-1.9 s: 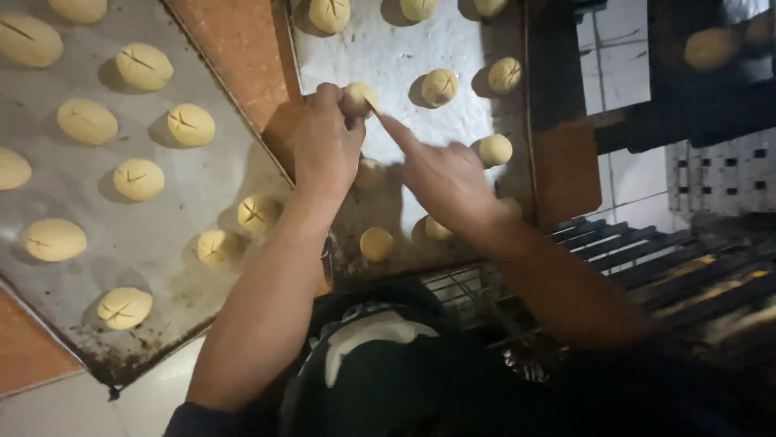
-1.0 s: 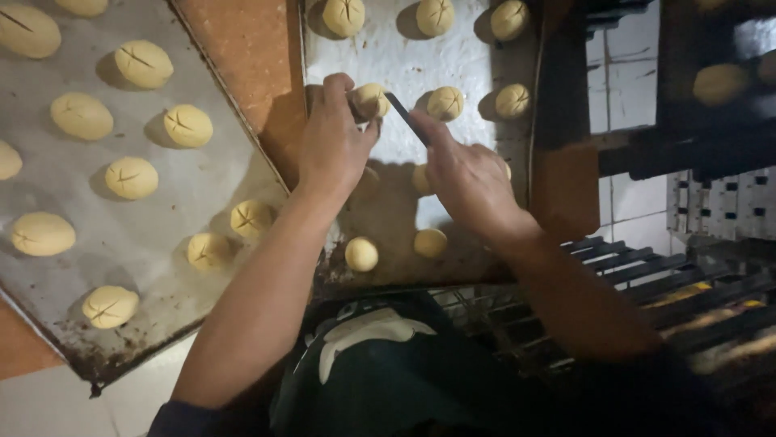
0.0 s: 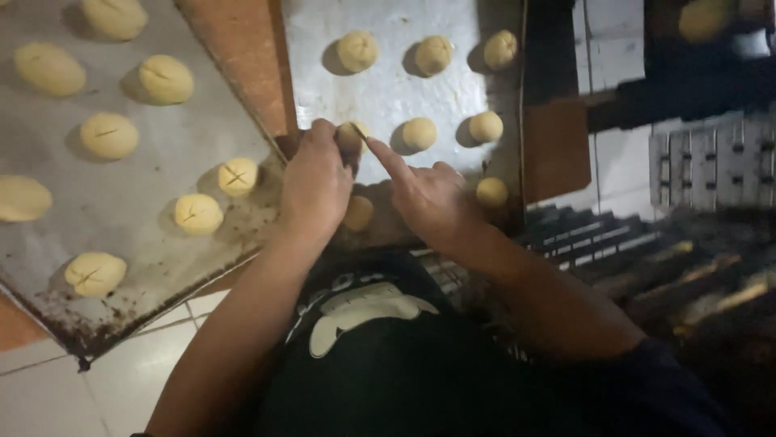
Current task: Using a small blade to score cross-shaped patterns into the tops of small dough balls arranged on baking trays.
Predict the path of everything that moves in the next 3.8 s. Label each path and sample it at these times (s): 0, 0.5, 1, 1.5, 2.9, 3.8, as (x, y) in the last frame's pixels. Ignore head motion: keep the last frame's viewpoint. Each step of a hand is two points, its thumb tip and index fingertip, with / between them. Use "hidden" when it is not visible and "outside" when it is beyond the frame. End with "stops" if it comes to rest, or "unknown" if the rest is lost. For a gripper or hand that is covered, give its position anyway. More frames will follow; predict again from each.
small dark blade: (361, 134) (387, 143) (400, 139) hidden (470, 145) (435, 106)
left hand: (346, 164)/(334, 140) (350, 154)/(333, 122) (349, 145)/(339, 115) (355, 147)/(335, 128) (421, 143)/(418, 116) (409, 149)/(410, 121)
right hand: (400, 174)/(371, 140) (430, 182)/(397, 147) (449, 173)/(410, 147) (459, 180)/(422, 152) (493, 185)/(484, 150) (463, 150)/(451, 118)

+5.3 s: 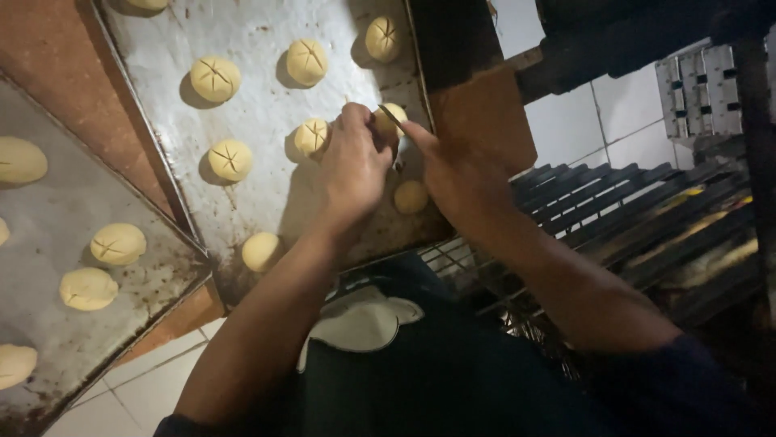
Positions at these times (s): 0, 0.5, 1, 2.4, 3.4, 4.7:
small dark blade: (393, 119) (410, 118) hidden (244, 292) (244, 264) (341, 228)
left hand: (387, 145)/(367, 117) (388, 129)/(371, 103) (393, 136)/(376, 116) (246, 277)/(227, 244) (246, 266)/(224, 250) (302, 223)/(313, 212)
right hand: (431, 154)/(397, 122) (448, 157)/(421, 122) (456, 176)/(430, 128) (282, 338)/(251, 306) (282, 304)/(247, 273) (356, 286)/(354, 241)

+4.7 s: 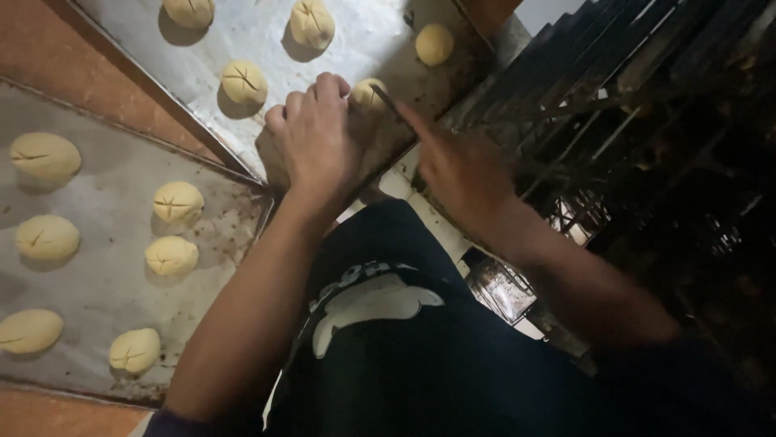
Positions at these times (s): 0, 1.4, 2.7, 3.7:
small dark blade: (383, 97) (450, 37) (467, 32) hidden
left hand: (342, 112)/(347, 98) (444, 46)/(407, 21) (437, 40)/(420, 2) (396, 182)/(420, 181)
right hand: (419, 157)/(402, 102) (473, 108)/(470, 45) (494, 98)/(491, 40) (464, 125)/(457, 116)

